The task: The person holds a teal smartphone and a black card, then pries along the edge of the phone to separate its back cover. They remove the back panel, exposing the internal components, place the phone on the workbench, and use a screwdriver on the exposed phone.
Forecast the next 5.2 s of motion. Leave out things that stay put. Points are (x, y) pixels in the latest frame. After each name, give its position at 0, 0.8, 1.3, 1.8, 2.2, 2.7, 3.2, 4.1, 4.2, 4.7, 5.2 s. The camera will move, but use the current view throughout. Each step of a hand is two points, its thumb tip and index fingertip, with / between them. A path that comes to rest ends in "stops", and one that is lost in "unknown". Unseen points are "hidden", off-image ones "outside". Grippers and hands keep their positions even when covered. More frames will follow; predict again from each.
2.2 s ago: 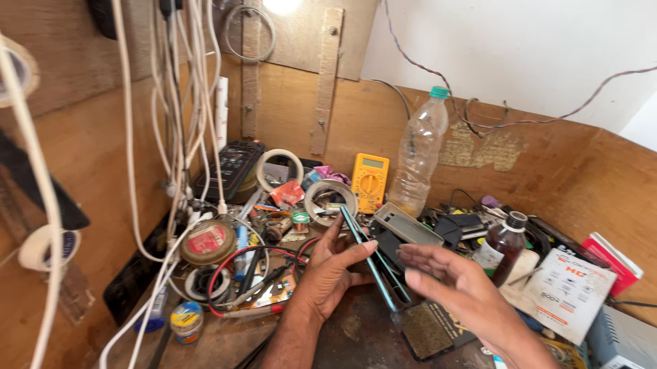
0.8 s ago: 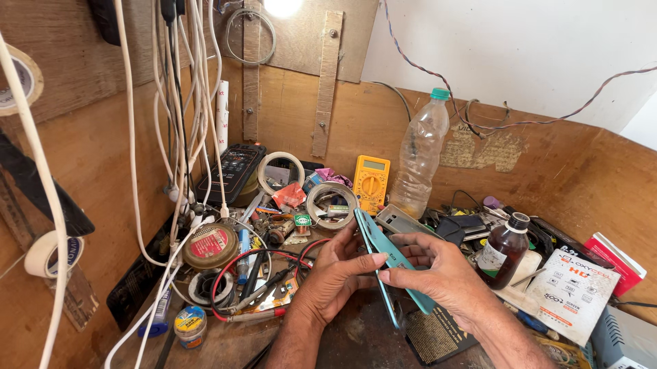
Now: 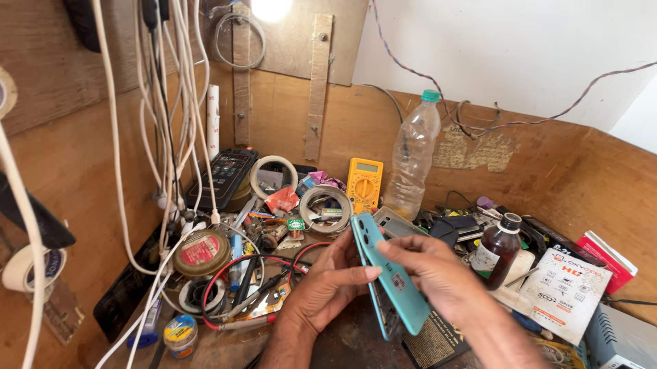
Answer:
teal smartphone body: (375, 282) (358, 287) (359, 287) (357, 289) (356, 289) (356, 289) (356, 289) (356, 291) (356, 291) (360, 292) (363, 295)
teal phone back cover: (393, 274) (363, 283) (362, 284) (361, 286) (358, 286) (358, 287) (359, 287) (359, 288) (359, 288) (362, 289) (365, 290)
left hand: (375, 273)/(377, 229) (313, 231)/(352, 224) (312, 231)/(342, 229) (312, 233)/(338, 233) (314, 233)/(341, 236) (313, 234)/(341, 234) (312, 234)/(339, 234) (314, 233)/(340, 237) (314, 233)/(339, 236) (315, 235)/(346, 236) (316, 235)/(345, 241)
right hand: (384, 248)/(386, 251) (345, 246)/(356, 242) (339, 243)/(351, 239) (335, 241)/(340, 237) (339, 239)/(344, 236) (341, 240)/(343, 235) (342, 239)/(345, 235) (346, 240)/(347, 235) (345, 240)/(347, 235) (350, 255)/(354, 243) (350, 263)/(360, 261)

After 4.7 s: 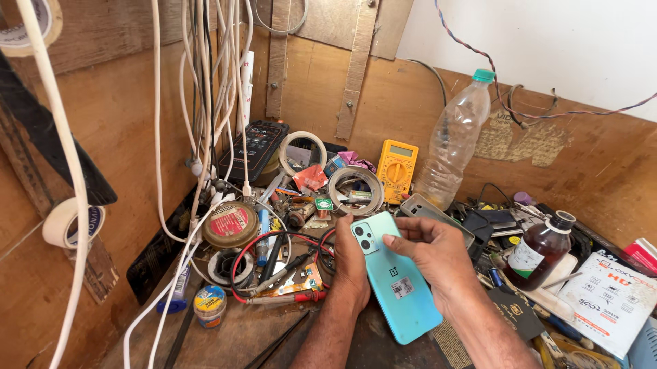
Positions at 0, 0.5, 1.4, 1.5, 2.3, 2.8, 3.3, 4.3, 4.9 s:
left hand: (348, 216)/(380, 220) (349, 217)/(378, 225) (345, 215)/(374, 224) (346, 215)/(374, 224) (350, 217)/(380, 220) (350, 217)/(379, 222) (349, 219)/(385, 221) (398, 230)/(395, 223) (364, 212)/(387, 221)
right hand: (387, 241)/(390, 228) (387, 249)/(395, 247) (386, 249)/(396, 248) (388, 249)/(398, 246) (392, 247)/(388, 252) (393, 248)/(388, 252) (388, 251)/(393, 251) (426, 257)/(417, 244) (396, 311)/(408, 258)

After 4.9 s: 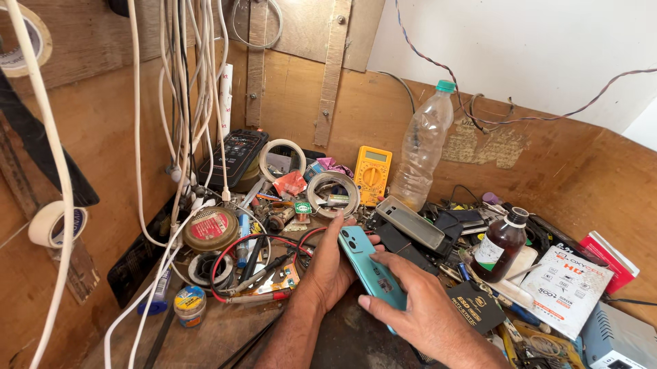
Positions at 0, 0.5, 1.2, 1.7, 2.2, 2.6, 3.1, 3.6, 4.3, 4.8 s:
teal smartphone body: (373, 279) (382, 272) (388, 268) (387, 268) (385, 268) (383, 271) (389, 278) (386, 276) (386, 265) (384, 270)
teal phone back cover: (376, 277) (385, 270) (390, 267) (389, 267) (387, 267) (388, 267) (399, 268) (391, 271) (389, 262) (386, 268)
left hand: (336, 213)/(360, 221) (372, 253)/(354, 219) (391, 254)/(379, 222) (388, 256)/(376, 222) (387, 256)/(375, 221) (383, 258)/(364, 215) (384, 270)/(370, 209) (383, 268)/(370, 211) (360, 220)/(375, 215) (338, 217)/(372, 209)
right hand: (364, 302)/(376, 253) (390, 278)/(383, 256) (400, 261)/(394, 253) (404, 258)/(397, 254) (405, 261)/(401, 257) (400, 262)/(398, 261) (373, 252)/(381, 242) (379, 242)/(383, 235) (382, 244)/(389, 239) (359, 259)/(385, 241)

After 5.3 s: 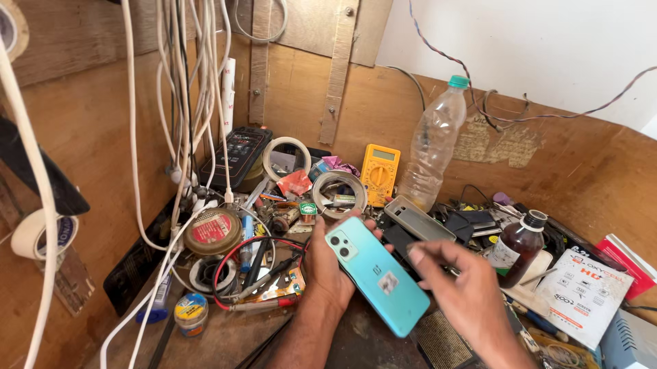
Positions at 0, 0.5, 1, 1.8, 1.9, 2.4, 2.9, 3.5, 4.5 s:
teal smartphone body: (376, 278) (364, 275) (361, 280) (372, 287) stops
left hand: (318, 218)/(361, 212) (306, 217)/(348, 211) (306, 219)/(351, 216) (325, 216)/(366, 218) (326, 216)/(367, 218) (322, 220)/(351, 222) stops
right hand: (416, 256)/(416, 252) (393, 331)/(406, 279) (401, 317)/(412, 273) (364, 251)/(376, 257) (362, 248)/(371, 251) (364, 246)/(371, 246) (365, 243)/(371, 246) (366, 240)/(374, 241) (370, 234)/(381, 237)

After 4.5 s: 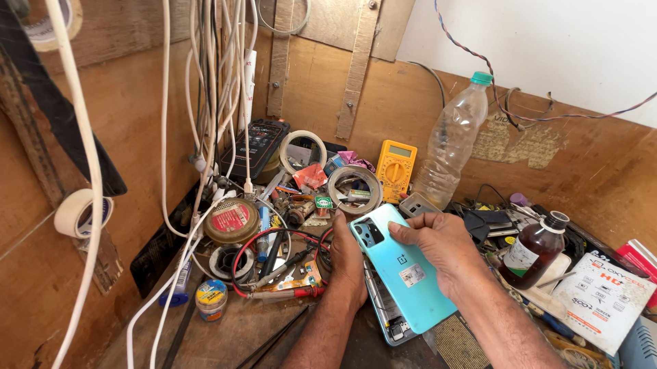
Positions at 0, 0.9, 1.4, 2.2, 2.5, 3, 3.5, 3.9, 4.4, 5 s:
teal phone back cover: (404, 268) (408, 267) (414, 267) (429, 262) (432, 261) (438, 258) (454, 253) (498, 252) (496, 289) (499, 294)
left hand: (337, 213)/(371, 218) (339, 212)/(373, 218) (340, 213)/(383, 217) (340, 214)/(383, 216) (341, 214)/(386, 216) (340, 214)/(387, 217) (342, 215)/(389, 216) stops
right hand: (389, 229)/(399, 232) (395, 225)/(401, 227) (403, 226)/(412, 226) (420, 220)/(428, 222) (426, 221)/(433, 222) (432, 217)/(440, 218) (447, 211)/(455, 211) (504, 208)/(504, 212) (482, 257)/(446, 259) (490, 255)/(450, 258)

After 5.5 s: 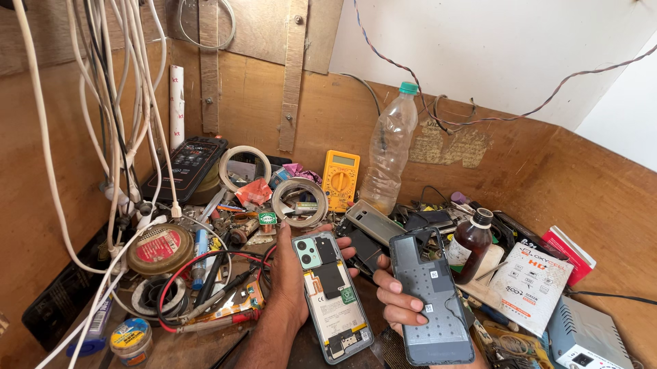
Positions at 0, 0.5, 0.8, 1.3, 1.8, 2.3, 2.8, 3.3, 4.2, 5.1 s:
teal smartphone body: (332, 295) (332, 295) (332, 293) (331, 294) (332, 292) (332, 291) (324, 280) (328, 277) (330, 276) (321, 274)
teal phone back cover: (430, 296) (429, 297) (424, 294) (410, 209) (388, 227) stops
left hand: (280, 225)/(331, 227) (280, 224)/(333, 228) (279, 224)/(333, 228) (280, 225)/(331, 226) (281, 225)/(333, 227) (276, 224)/(330, 225) (264, 222)/(314, 212) (265, 222)/(320, 214) (277, 227)/(336, 227) (270, 227)/(326, 224)
right hand: (418, 260)/(383, 265) (415, 261)/(384, 267) (412, 265)/(379, 269) (432, 195)/(436, 199) (381, 244)/(376, 232) (384, 270)/(381, 256) (371, 283)/(352, 275) (370, 285)/(358, 273) (366, 280)/(362, 277) (354, 289)/(358, 270)

